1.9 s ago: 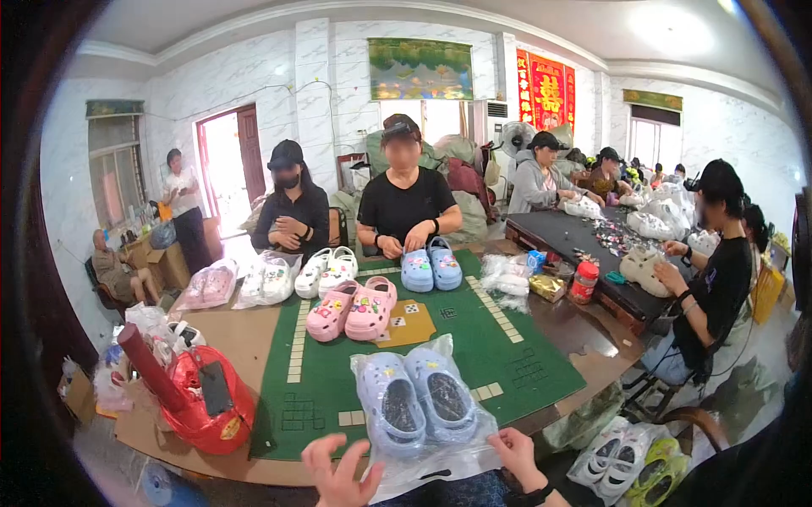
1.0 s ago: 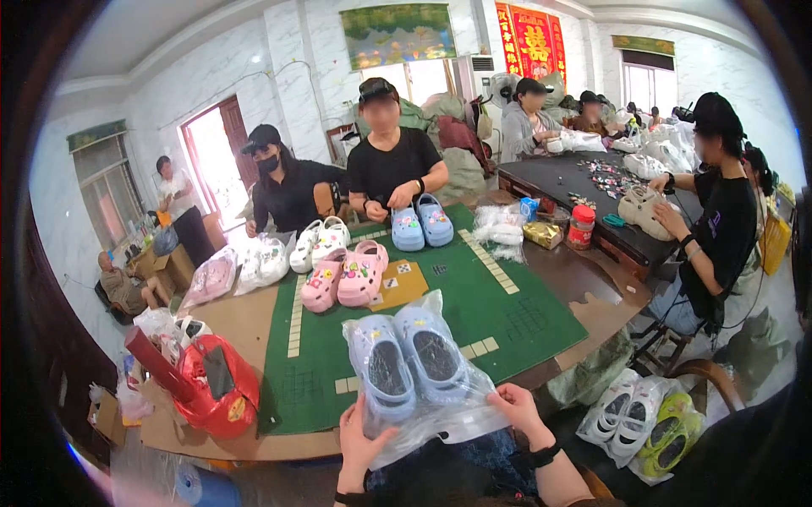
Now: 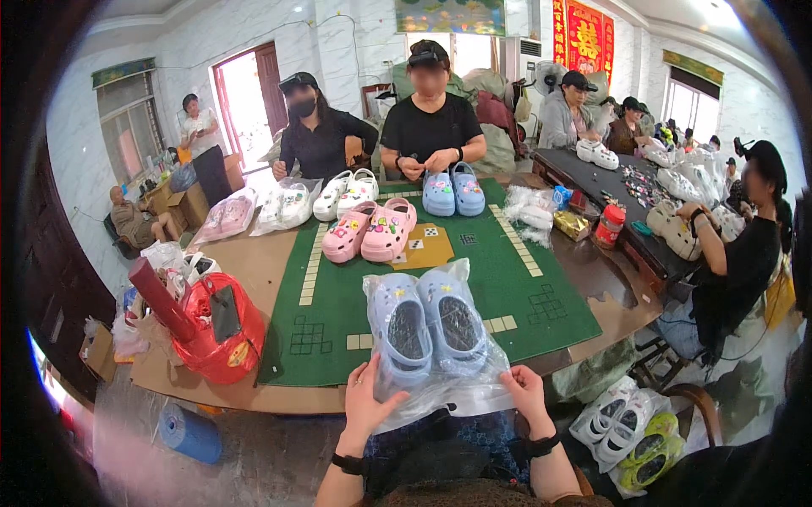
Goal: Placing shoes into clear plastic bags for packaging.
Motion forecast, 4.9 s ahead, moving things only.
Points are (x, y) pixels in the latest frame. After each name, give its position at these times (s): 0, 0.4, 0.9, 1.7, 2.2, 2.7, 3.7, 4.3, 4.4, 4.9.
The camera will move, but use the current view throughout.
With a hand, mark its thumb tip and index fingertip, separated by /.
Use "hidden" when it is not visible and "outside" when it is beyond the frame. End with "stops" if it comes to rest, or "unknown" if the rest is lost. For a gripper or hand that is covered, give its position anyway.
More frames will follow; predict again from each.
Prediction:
bagged pair of light blue clogs: (429, 332) (426, 333) (425, 331) (426, 333) (437, 334) (660, 338) (638, 458) (620, 467) stops
pair of cream clogs: (674, 229) (674, 229) (674, 229) (674, 229) (674, 229) (674, 229) (674, 229) (562, 313) (560, 312) (470, 327)
clear plastic bag: hidden hidden hidden (575, 314) (575, 314) (575, 314) (575, 314) (578, 316) (573, 314) (459, 310)
left hand: (407, 397)/(376, 357) (406, 399)/(375, 359) (404, 401)/(377, 359) (397, 403)/(372, 363) (356, 394)/(362, 354) (379, 392)/(371, 368) (380, 392)/(376, 373) (393, 395)/(386, 380) (390, 395)/(382, 381) (393, 392)/(384, 373)
right hand: (503, 375)/(505, 378) (504, 375)/(506, 379) (511, 372)/(518, 365) (414, 391)/(416, 349) (423, 401)/(425, 376) (615, 397)/(646, 362) (612, 459)/(627, 448) (582, 372)/(592, 341) (578, 370)/(591, 342) (449, 366)/(481, 345)

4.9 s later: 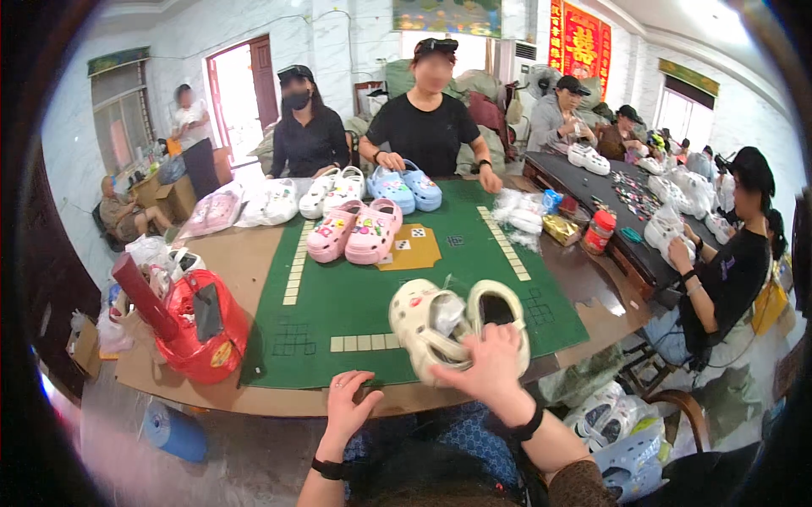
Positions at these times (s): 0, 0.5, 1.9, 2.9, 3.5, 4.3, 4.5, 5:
pair of cream clogs: (457, 330) (422, 342) (424, 337) (416, 337) (425, 332) (438, 340) stops
clear plastic bag: (447, 313) (400, 338) (412, 338) (409, 352) (427, 357) (434, 361) (423, 345) (368, 329)
left hand: (377, 395)/(368, 375) (414, 386)/(371, 343) (419, 395)/(383, 346) (424, 403)/(411, 370) (423, 401)/(383, 348) (418, 351)/(425, 335) (367, 311)/(366, 304) (323, 333)/(323, 329)
right hand: (436, 370)/(468, 348) (452, 395)/(490, 342) (431, 432)/(426, 418) (421, 360)/(429, 356) (475, 381)/(480, 380) (467, 403)/(485, 401) (464, 407)/(482, 406) (449, 406)/(483, 356)

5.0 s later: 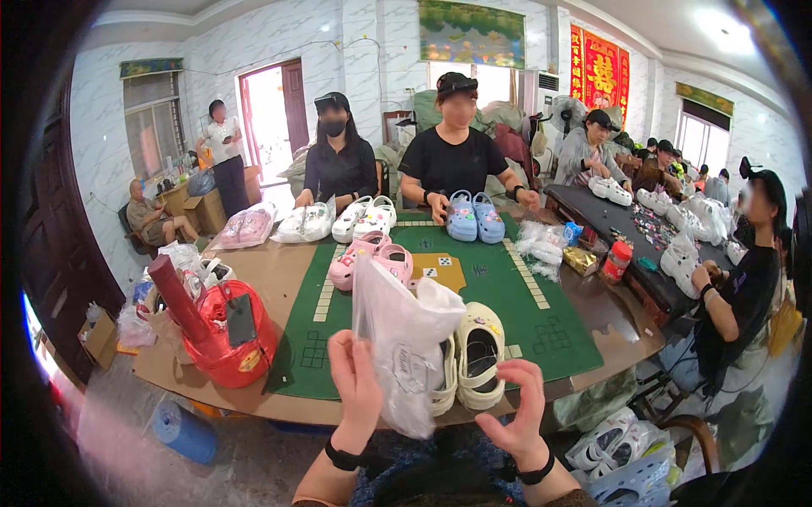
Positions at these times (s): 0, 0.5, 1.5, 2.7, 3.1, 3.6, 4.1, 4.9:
pair of cream clogs: (466, 357) (466, 357) (466, 357) (454, 354) (495, 379) (564, 393) (499, 345) (525, 347)
clear plastic bag: (401, 342) (419, 373) (391, 390) (237, 408) (318, 388) (441, 303) (445, 304) (440, 347)
left hand: (359, 343)/(359, 340) (369, 355)/(384, 355) (332, 377)/(338, 374) (281, 417)/(291, 404) (306, 385)/(302, 372) (445, 351)/(436, 351) (446, 383)/(432, 372) (455, 408)/(453, 367)
right hand: (469, 415)/(503, 370) (463, 382)/(466, 355) (433, 408)/(435, 367) (456, 355)/(472, 355) (514, 382)/(514, 373) (589, 416)/(579, 396) (515, 341)/(511, 340) (546, 350)/(544, 345)

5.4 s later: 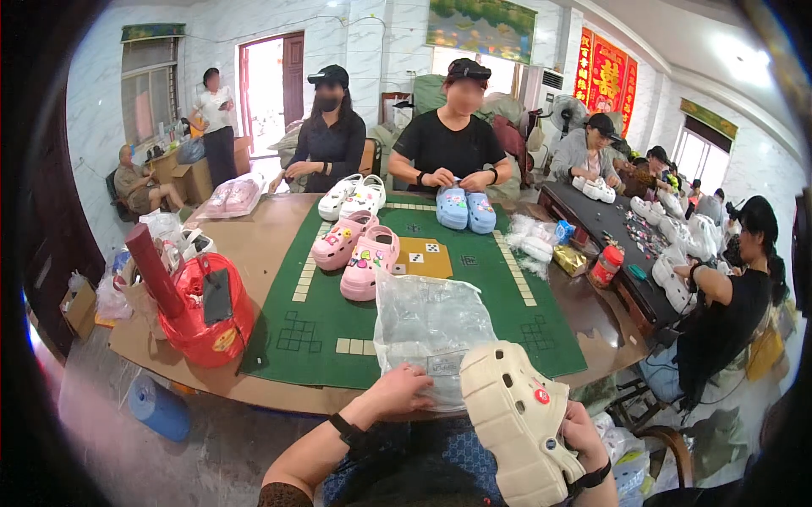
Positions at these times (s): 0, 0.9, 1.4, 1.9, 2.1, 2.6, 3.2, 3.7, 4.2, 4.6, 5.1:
pair of cream clogs: (520, 421) (454, 430) (455, 424) (454, 416) (456, 416) (457, 412) (452, 405) (444, 396) (437, 376) (429, 380) (428, 379)
clear plastic bag: (431, 332) (433, 324) (436, 324) (434, 322) (436, 321) (442, 316) (411, 317) (410, 319) (416, 287) (405, 292) (410, 294)
left hand: (428, 404)/(428, 384) (405, 381)/(417, 364) (415, 388)/(422, 357) (403, 361)/(400, 339) (398, 360)/(400, 349) (394, 369)/(398, 356) (387, 382)/(390, 374) (393, 367)/(397, 357) (384, 363)/(386, 354) (364, 381)/(353, 364) (367, 390)/(362, 372)
right hand: (544, 420)/(534, 408) (487, 429)/(472, 421) (485, 423)/(473, 416) (489, 419)/(481, 409) (488, 420)/(481, 409) (488, 423)/(493, 412) (475, 417)/(485, 401) (458, 404)/(474, 402) (436, 385)/(457, 383) (479, 393)/(477, 395) (507, 365)/(496, 360)

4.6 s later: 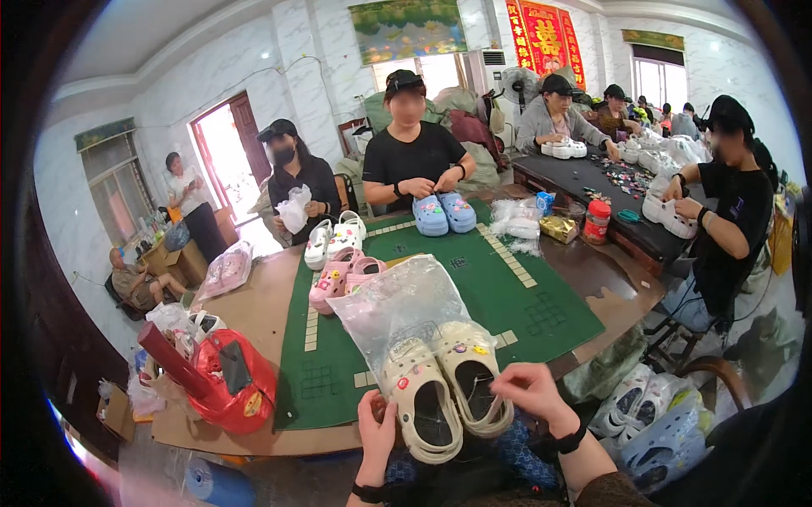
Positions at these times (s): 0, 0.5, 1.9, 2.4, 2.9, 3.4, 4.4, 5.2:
clear plastic bag: (401, 312) (409, 311) (417, 321) (423, 323) (428, 314) (433, 313) (437, 303) (449, 325)
left hand: (390, 404)/(376, 391) (397, 411)/(388, 396) (401, 404)/(393, 395) (405, 390)/(401, 393) (402, 396)/(398, 392) (401, 395)/(399, 389) (403, 400)/(397, 389) (392, 389)/(393, 385)
right hand: (496, 386)/(496, 388) (521, 351)/(510, 348) (505, 362)/(504, 356) (512, 353)/(507, 345) (511, 350)/(509, 350) (510, 351)/(510, 349) (508, 359)/(507, 353) (507, 347)/(508, 343)

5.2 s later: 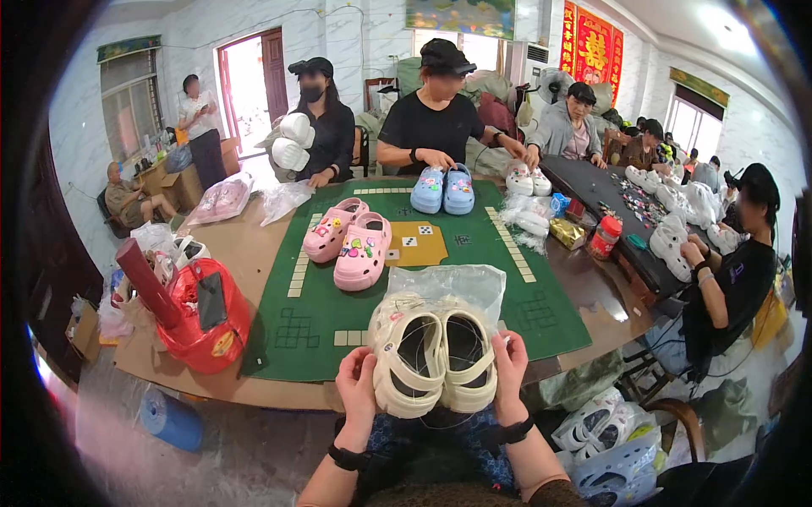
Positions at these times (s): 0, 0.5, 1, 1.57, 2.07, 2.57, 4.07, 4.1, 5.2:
pair of cream clogs: (434, 355) (439, 358) (437, 360) (438, 352) (445, 347) (449, 345) (435, 314) stops
clear plastic bag: (444, 302) (443, 311) (441, 310) (440, 309) (445, 312) (449, 321) (435, 330) stops
left hand: (371, 356)/(372, 352) (364, 367)/(370, 367) (403, 415)/(383, 381) (424, 414)/(392, 344) (420, 390)/(387, 336) (424, 379)/(388, 342) (361, 387)/(356, 366) (357, 389)/(356, 370) (445, 418)/(448, 380)
right hand: (497, 337)/(498, 333) (511, 354)/(513, 353) (480, 432)/(496, 358) (479, 408)/(499, 344) (486, 387)/(504, 333) (494, 378)/(516, 334) (506, 377)/(513, 364) (509, 376)/(516, 364) (463, 419)/(463, 398)

